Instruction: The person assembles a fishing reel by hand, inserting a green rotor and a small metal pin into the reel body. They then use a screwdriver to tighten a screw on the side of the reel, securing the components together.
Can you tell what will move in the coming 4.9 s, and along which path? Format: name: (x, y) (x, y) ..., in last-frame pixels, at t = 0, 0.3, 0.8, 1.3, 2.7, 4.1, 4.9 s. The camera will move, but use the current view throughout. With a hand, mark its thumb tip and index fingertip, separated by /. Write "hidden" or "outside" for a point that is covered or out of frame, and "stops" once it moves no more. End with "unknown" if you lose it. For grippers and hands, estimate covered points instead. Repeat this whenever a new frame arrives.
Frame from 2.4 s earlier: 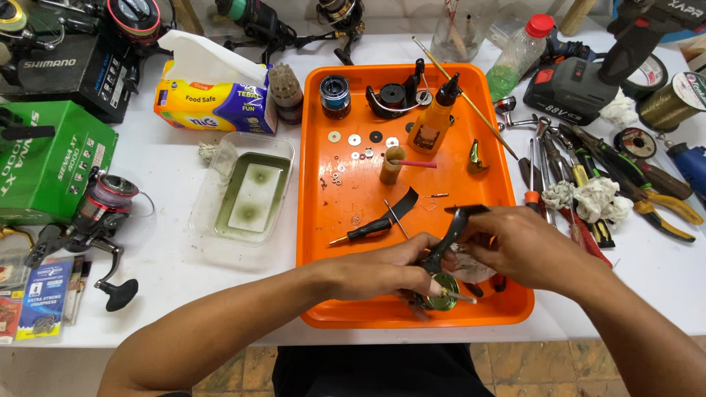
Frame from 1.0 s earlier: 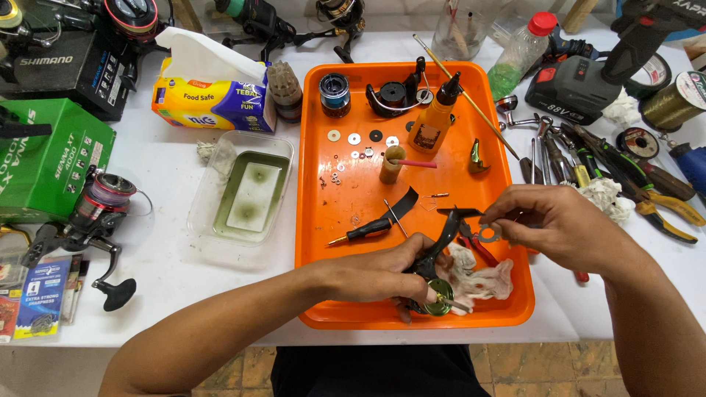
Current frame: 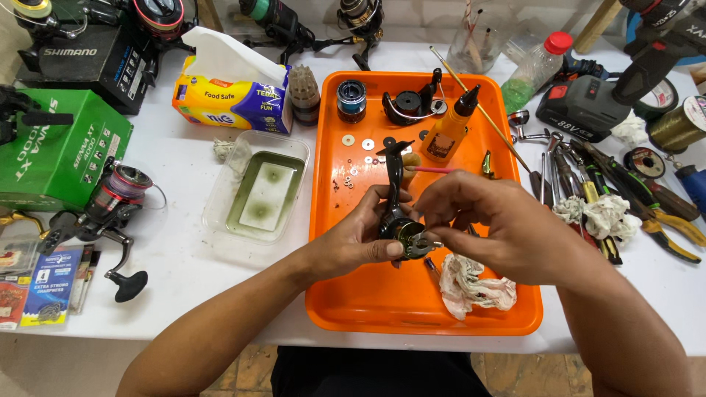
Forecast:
black and green fishing reel body: (397, 225) (397, 227) (392, 228) (387, 232) (387, 231) (383, 222) (379, 215)
round silver retaining plate: (418, 248) (414, 249) (402, 246) (397, 253) (395, 251) (389, 235) (381, 217)
left hand: (398, 245)/(407, 199) (399, 248)/(409, 204) (390, 248)/(400, 207) (396, 255)/(398, 211) (388, 256)/(397, 206) (382, 239)/(386, 198) (371, 215)/(394, 195)
right hand: (428, 235)/(420, 217) (419, 236)/(408, 217) (415, 242)/(405, 218) (402, 247)/(391, 229) (402, 243)/(385, 217) (405, 235)/(390, 210) (387, 234)/(385, 230)

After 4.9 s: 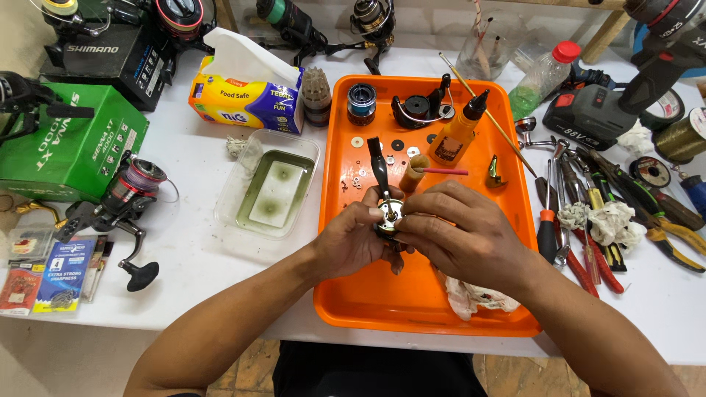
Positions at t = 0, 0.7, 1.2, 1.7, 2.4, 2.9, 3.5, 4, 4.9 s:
black and green fishing reel body: (387, 214) (386, 211) (385, 215) (373, 197) (329, 160) (317, 158) (311, 158) (298, 157) (310, 150)
round silver retaining plate: (389, 215) (390, 219) (389, 226) (380, 201) (331, 158) (320, 157) (309, 160) (290, 160) (320, 156)
left hand: (379, 214)/(401, 195) (378, 222)/(388, 191) (386, 231)/(388, 190) (370, 207)/(370, 173) (326, 169)/(317, 140) (314, 167)/(304, 140) (305, 167)/(299, 142) (285, 165)/(296, 140) (314, 165)/(301, 130)
right hand: (396, 230)/(395, 226) (400, 232)/(395, 231) (395, 237)/(398, 239) (398, 228)/(399, 216) (401, 239)/(405, 236) (394, 231)/(395, 228) (379, 220)/(379, 217) (377, 235)/(378, 234) (382, 236)/(378, 224)

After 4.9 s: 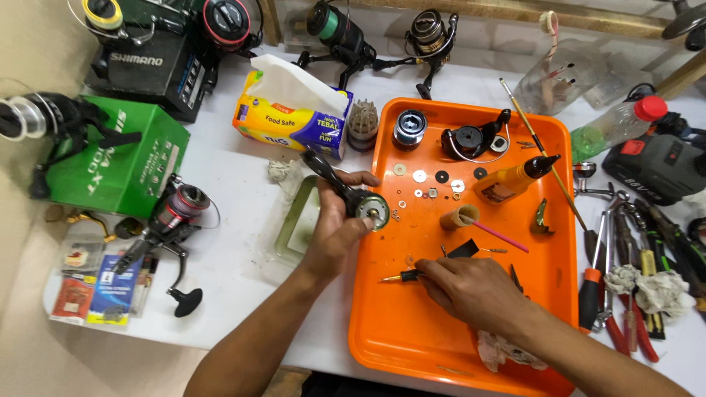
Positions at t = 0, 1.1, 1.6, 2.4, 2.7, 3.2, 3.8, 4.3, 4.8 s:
black and green fishing reel body: (363, 206) (363, 216) (383, 240) (364, 274) (361, 254) (371, 227) (402, 262) stops
round silver retaining plate: (373, 213) (362, 214) (382, 237) hidden hidden (381, 234) hidden hidden hidden
left hand: (367, 224)/(354, 184) (357, 224)/(356, 192) (374, 245)/(386, 220) (324, 275)/(373, 239) (325, 255)/(361, 225) (373, 242)/(358, 201) (409, 286)/(405, 235) (417, 286)/(404, 235) (419, 284)/(401, 233)
right hand: (424, 279)/(421, 266) (399, 238)/(403, 232) (443, 282)/(436, 274) (457, 288)/(451, 280) (459, 285)/(452, 275) (460, 283)/(454, 277) (443, 290)/(436, 284) (430, 285)/(429, 282) (431, 285)/(430, 281)

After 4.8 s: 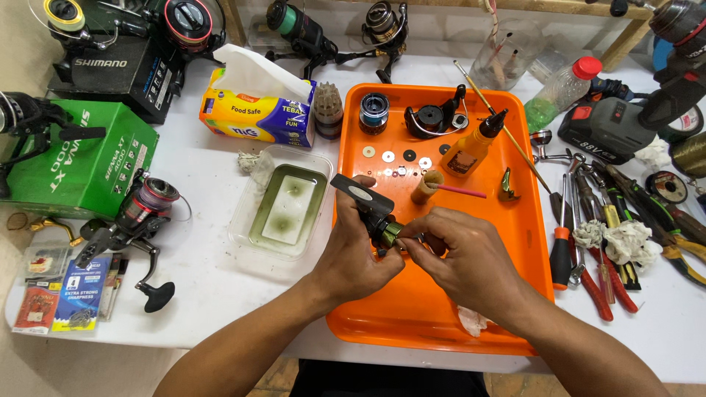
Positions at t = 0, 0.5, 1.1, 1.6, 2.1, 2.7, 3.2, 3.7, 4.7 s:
black and green fishing reel body: (381, 227) (390, 242) (401, 270) (408, 276) (407, 278) (411, 280) (407, 278) stops
left hand: (394, 248)/(373, 197) (406, 267)/(394, 212) (418, 290)/(407, 244) (412, 276)/(410, 251) (409, 280)/(406, 258) (408, 285)/(405, 264) (409, 280)/(405, 262) (405, 277)/(401, 259) (408, 283)/(405, 259)
right hand: (404, 242)/(403, 237) (407, 263)/(416, 262) (418, 277)/(420, 274) (414, 274)/(415, 267) (416, 275)/(412, 269) (417, 279)/(407, 267) (412, 276)/(404, 262) (409, 269)/(403, 259) (413, 271)/(408, 255)

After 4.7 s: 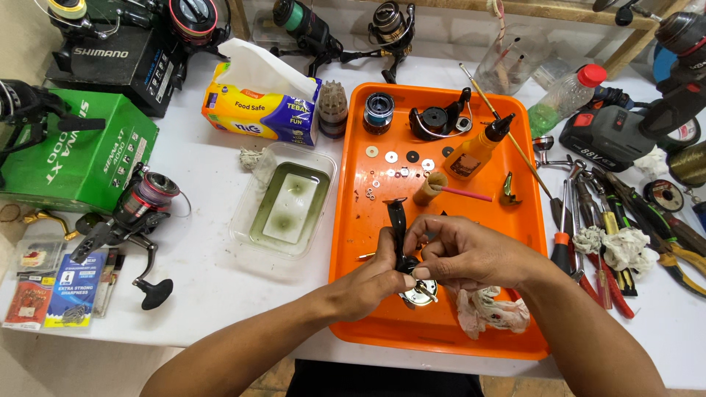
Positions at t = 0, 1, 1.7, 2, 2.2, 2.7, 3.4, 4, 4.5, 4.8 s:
black and green fishing reel body: (409, 276) (411, 270) (409, 269) (409, 269) (409, 269) (408, 265) (389, 231) (374, 212) (375, 214) (377, 220)
round silver retaining plate: (420, 290) (424, 282) (421, 282) (421, 282) (421, 282) (421, 278) (398, 238) (383, 215) (385, 223) (391, 229)
black and orange screwdriver with gold shaft: (370, 256) (370, 256) (370, 256) (370, 256) (370, 256) (370, 256) (370, 256) (370, 256) (414, 250) (473, 223)
left hand: (411, 284)/(408, 260) (422, 283)/(422, 249) (423, 281)/(420, 246) (425, 281)/(420, 245) (425, 282)/(420, 246) (425, 281)/(418, 245) (388, 235)/(382, 206) (374, 216)/(362, 185) (373, 223)/(359, 190) (381, 233)/(364, 199)
right hand: (416, 272)/(410, 256) (417, 267)/(414, 247) (418, 265)/(413, 247) (418, 265)/(411, 247) (417, 264)/(410, 246) (419, 261)/(411, 243) (482, 266)/(483, 257) (457, 272)/(454, 257) (420, 263)/(422, 241) (481, 236)/(483, 206)

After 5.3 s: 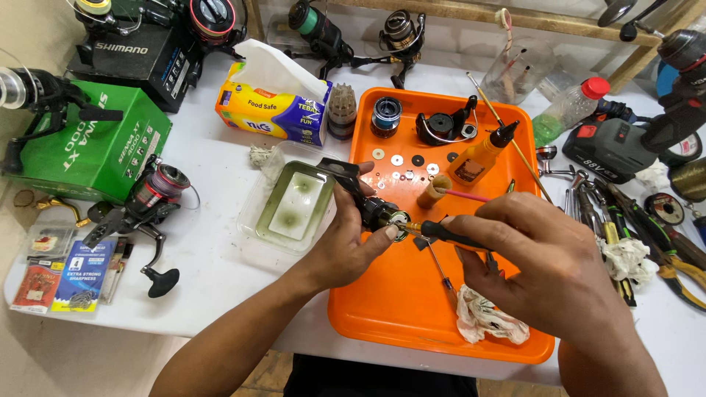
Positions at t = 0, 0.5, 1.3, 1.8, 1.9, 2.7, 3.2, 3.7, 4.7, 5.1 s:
round silver retaining plate: (397, 225) (395, 221) (394, 217) (391, 215) (391, 215) (389, 211) (388, 210) (389, 213) (385, 222) (385, 221)
black and orange screwdriver with gold shaft: (448, 233) (442, 229) (440, 224) (438, 225) (439, 224) (436, 227) stops
left hand: (391, 228)/(370, 180) (390, 226)/(362, 174) (388, 224)/(354, 169) (386, 223)/(354, 169) (386, 222)/(353, 169) (384, 218)/(352, 166) (383, 217)/(348, 167) (385, 221)/(353, 176) (381, 229)/(361, 189) (379, 225)/(361, 176)
right hand: (465, 239)/(447, 222) (456, 240)/(443, 223) (438, 243)/(448, 210) (431, 246)/(456, 225) (428, 249)/(450, 207) (428, 247)/(469, 234) (430, 246)/(460, 232) (433, 246)/(453, 223) (423, 251)/(439, 224) (424, 253)/(441, 213)

